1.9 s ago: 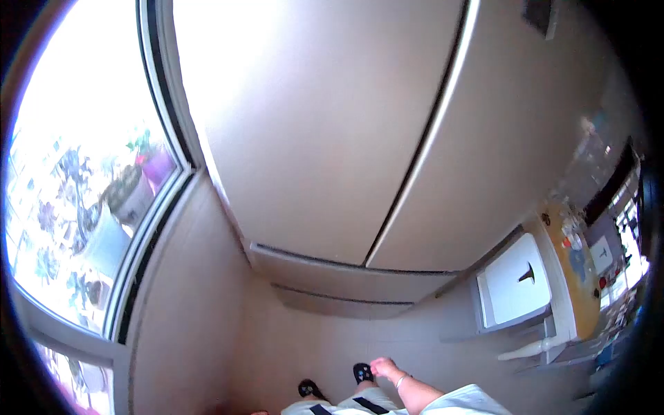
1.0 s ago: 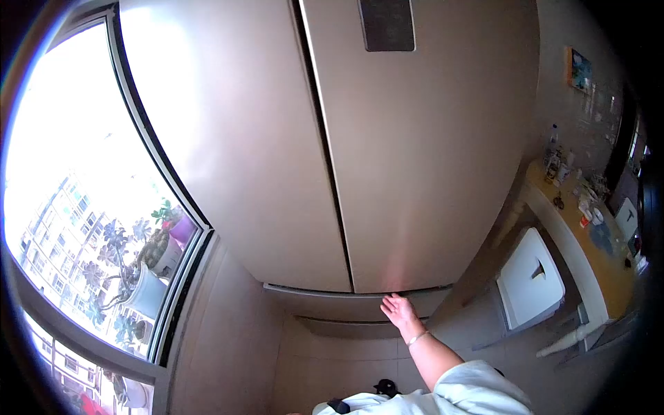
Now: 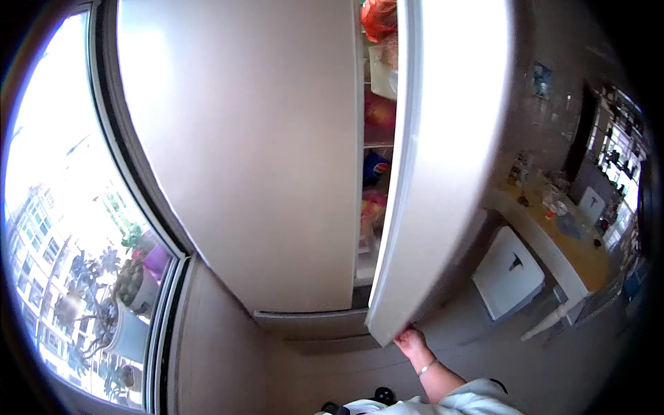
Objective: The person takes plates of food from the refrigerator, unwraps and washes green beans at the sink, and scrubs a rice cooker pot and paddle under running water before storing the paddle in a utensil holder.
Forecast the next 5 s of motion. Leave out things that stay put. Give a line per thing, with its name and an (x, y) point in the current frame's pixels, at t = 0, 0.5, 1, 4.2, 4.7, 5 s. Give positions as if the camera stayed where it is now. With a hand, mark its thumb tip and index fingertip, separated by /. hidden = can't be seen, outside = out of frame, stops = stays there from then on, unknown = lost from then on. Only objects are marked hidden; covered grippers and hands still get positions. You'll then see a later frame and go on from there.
fridge door with display panel: (446, 156) (547, 187) (544, 184) (567, 178) stops
plain silver fridge door: (254, 156) (254, 156) (217, 137) (79, 180) stops
plate of green beans: hidden hidden hidden (327, 77) (336, 103) (345, 131)
left hand: (293, 399)/(295, 400) (300, 342)/(312, 342) (298, 312)/(313, 308) unknown
right hand: (405, 328)/(402, 318) (494, 333)/(483, 325) (518, 311)/(509, 305) unknown

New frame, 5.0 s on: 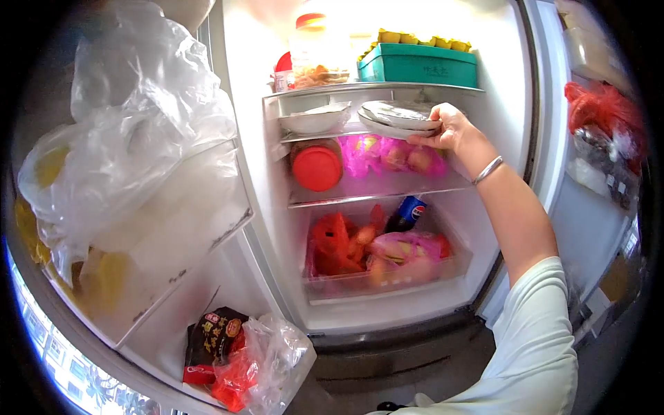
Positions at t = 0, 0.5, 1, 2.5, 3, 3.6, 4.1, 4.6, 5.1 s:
wrapped plate of dark leftovers: hidden (468, 231) (540, 341) hidden hidden hidden hidden hidden hidden
plate of green beans: (405, 182) (446, 267) (526, 350) hidden hidden hidden hidden hidden hidden

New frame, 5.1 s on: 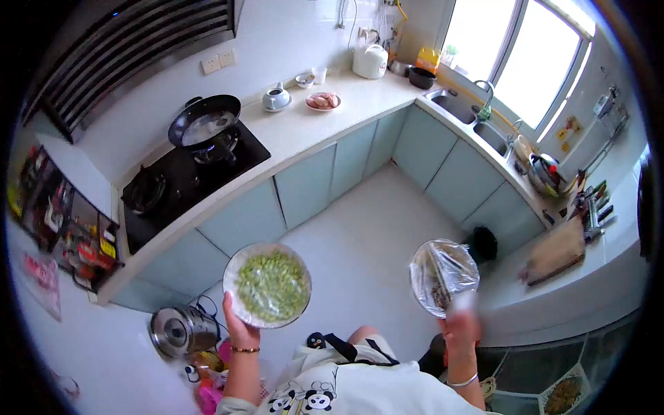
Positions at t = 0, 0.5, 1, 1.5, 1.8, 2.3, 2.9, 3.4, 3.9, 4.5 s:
wrapped plate of dark leftovers: (444, 278) (417, 155) (371, 115) (359, 94) (361, 90) (358, 86) (358, 86) (358, 86) (358, 86) (353, 91)
plate of green beans: (268, 285) (288, 185) (287, 147) (292, 129) (310, 127) (310, 124) (311, 121) (317, 112) (314, 113) (316, 119)
plate of raw chicken: (323, 102) (323, 102) (323, 102) (323, 102) (323, 102) (323, 102) (344, 91) (388, 77) (379, 67) (373, 52)
clear plastic wrap: (268, 287) (288, 185) (287, 147) (292, 130) (310, 128) (311, 124) (311, 121) (317, 112) (315, 114) (316, 119)
left hand: (225, 296)/(241, 283) (267, 191)/(270, 188) (274, 155)/(276, 153) (284, 134)/(283, 135) (311, 129)/(304, 133) (314, 125)/(304, 130) (310, 122)/(303, 125) (312, 111)/(308, 115) (315, 116)/(308, 118) (319, 121)/(310, 124)
right hand: (457, 316)/(458, 297) (436, 187)/(434, 178) (390, 134)/(389, 132) (374, 108)/(373, 107) (375, 102)/(372, 101) (350, 106)/(347, 111) (360, 110)/(358, 113) (404, 104)/(401, 106) (398, 98)/(394, 102) (369, 103)/(367, 105)

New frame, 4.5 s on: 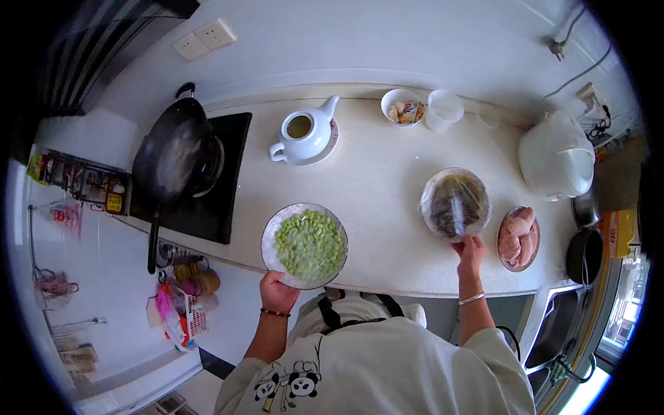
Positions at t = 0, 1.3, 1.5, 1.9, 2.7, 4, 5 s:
wrapped plate of dark leftovers: (455, 204) (401, 190) (401, 190) (401, 190) hidden hidden hidden
plate of green beans: (304, 246) (390, 258) (396, 265) (418, 273) (471, 290) (480, 302) (492, 310)
clear plastic wrap: (304, 247) (389, 258) (399, 271) (425, 283) (472, 294) (490, 315) (499, 313)
left hand: (281, 274)/(289, 248) (350, 248)/(370, 241) (359, 250)/(379, 243) (385, 255)/(404, 251) (457, 265)/(465, 268) (452, 290)/(463, 286) (470, 288)/(480, 286)
right hand: (464, 236)/(461, 233) (434, 291)/(425, 288) (441, 306)/(436, 304) (459, 319)/(454, 320) (480, 328)/(476, 328) (530, 335)/(518, 334) (526, 280)/(520, 285)

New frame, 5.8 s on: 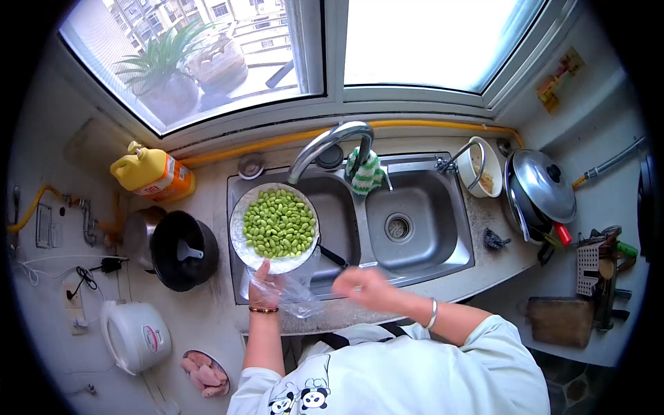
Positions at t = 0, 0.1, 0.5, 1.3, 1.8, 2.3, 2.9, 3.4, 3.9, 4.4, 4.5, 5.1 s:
plate of green beans: (275, 227) (275, 229) (286, 225) (284, 229) (286, 236) (278, 227) (282, 236) (274, 245) (266, 269) (270, 270) (273, 270) (292, 265)
clear plastic wrap: (287, 292) (285, 298) (292, 295) (285, 296) (279, 299) (274, 291) (283, 303) (281, 313) (283, 333) (282, 335) (281, 335) (290, 331)
left hand: (267, 263)/(264, 247) (266, 263)/(262, 244) (273, 260)/(270, 241) (274, 261)/(274, 239) (273, 269)/(274, 244) (268, 260)/(271, 239) (268, 273)/(268, 253) (264, 282)/(263, 260) (260, 308)/(253, 282) (262, 308)/(258, 285) (264, 306)/(261, 285) (281, 301)/(278, 278)
right hand: (344, 291)/(342, 287) (377, 230)/(379, 224) (396, 188)/(397, 180) (310, 227)/(296, 203) (289, 247)/(269, 233) (288, 218)/(275, 209) (397, 181)/(399, 184) (382, 201)/(386, 177) (321, 208)/(316, 198) (301, 265)/(283, 255) (300, 265)/(283, 254) (308, 260)/(286, 249)

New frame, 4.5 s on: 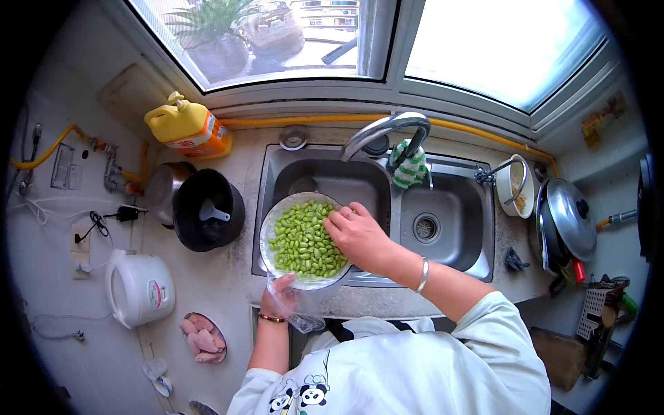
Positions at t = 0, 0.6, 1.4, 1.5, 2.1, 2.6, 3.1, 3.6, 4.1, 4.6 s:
plate of green beans: (307, 241) (328, 239) (372, 233) (372, 234) (386, 225) (395, 230) (395, 230) (408, 226) (420, 225) (429, 227)
clear plastic wrap: (301, 307) (311, 305) (339, 298) (339, 298) (344, 283) (350, 281) (347, 277) (364, 273) (378, 270) (389, 269)
left hand: (291, 275)/(291, 254) (310, 273)/(310, 250) (345, 263)/(350, 252) (345, 263)/(351, 253) (359, 251)/(363, 241) (366, 254)/(369, 241) (368, 253)/(371, 238) (384, 249)/(386, 235) (400, 245)/(401, 229) (415, 247)/(410, 225)
right hand: (339, 240)/(324, 226) (348, 237)/(330, 221) (433, 221)/(425, 199) (431, 219)/(424, 201) (418, 220)/(431, 195) (421, 230)/(437, 204) (410, 233)/(431, 204) (414, 232)/(433, 202) (423, 231)/(441, 200) (424, 232)/(444, 201)

